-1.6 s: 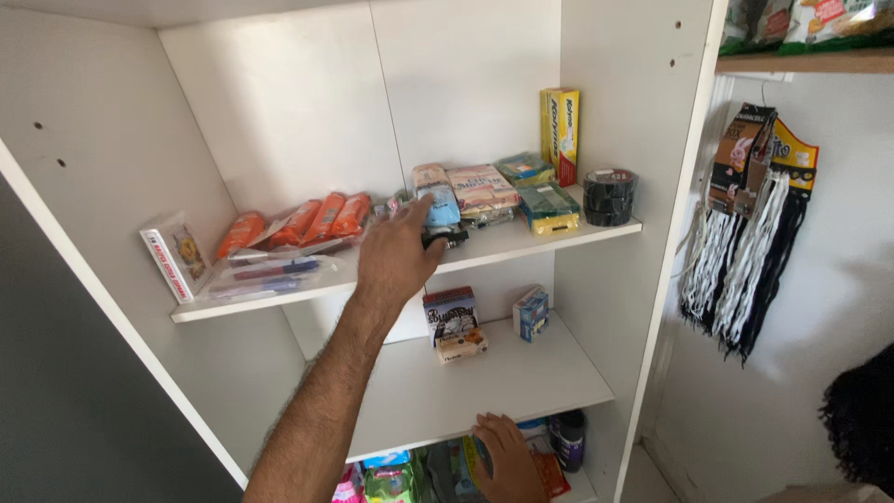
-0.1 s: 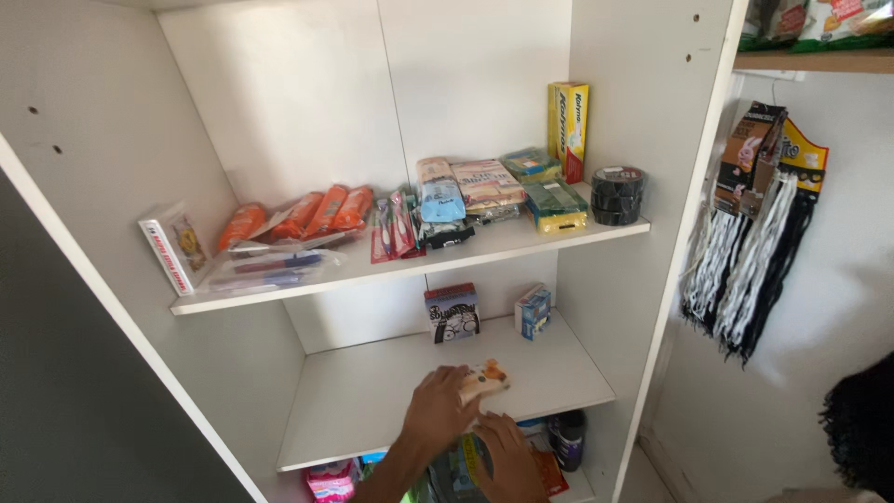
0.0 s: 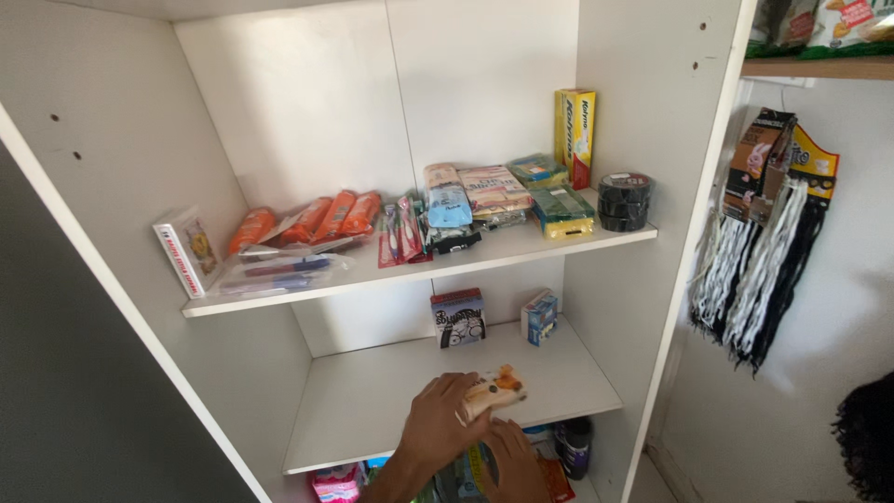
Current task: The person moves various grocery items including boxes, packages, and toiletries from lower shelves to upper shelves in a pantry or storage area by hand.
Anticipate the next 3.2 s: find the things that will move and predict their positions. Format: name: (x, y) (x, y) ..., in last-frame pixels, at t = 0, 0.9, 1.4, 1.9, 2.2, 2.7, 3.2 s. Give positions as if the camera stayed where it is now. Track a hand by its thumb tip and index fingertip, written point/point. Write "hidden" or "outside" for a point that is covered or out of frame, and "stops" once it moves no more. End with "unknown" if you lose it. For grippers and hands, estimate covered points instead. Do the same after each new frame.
beige and orange packet: (490, 394) (438, 167) (443, 173) (454, 176) (455, 172) (442, 173) (442, 173)
left hand: (486, 412)/(477, 375) (435, 184)/(434, 155) (443, 184)/(435, 173) (462, 186)/(439, 201) (464, 179)/(447, 173) (547, 371)/(541, 348) (531, 336)/(510, 306)

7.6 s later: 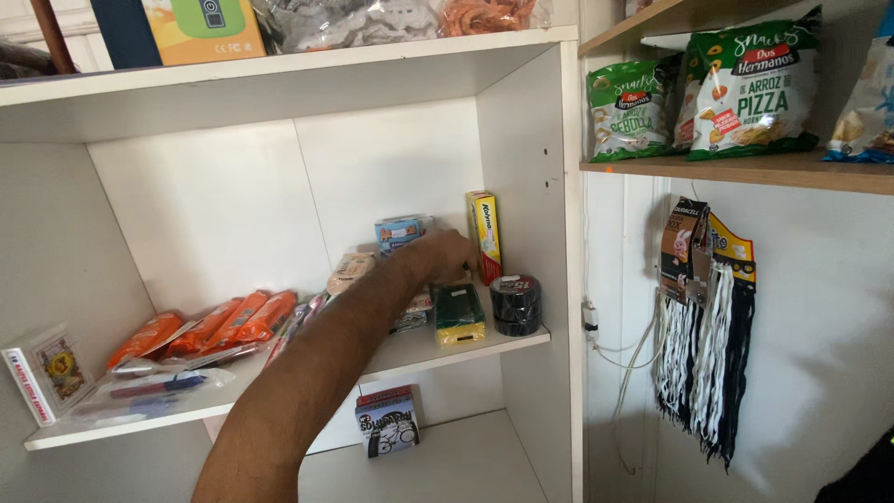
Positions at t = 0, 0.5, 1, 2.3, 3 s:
purple and red printed packs: (387, 421) (387, 421) (387, 421) (398, 439) outside
left hand: (465, 273)/(475, 273) (461, 259)/(465, 257) (367, 332)/(377, 327) (381, 443)/(390, 419) outside

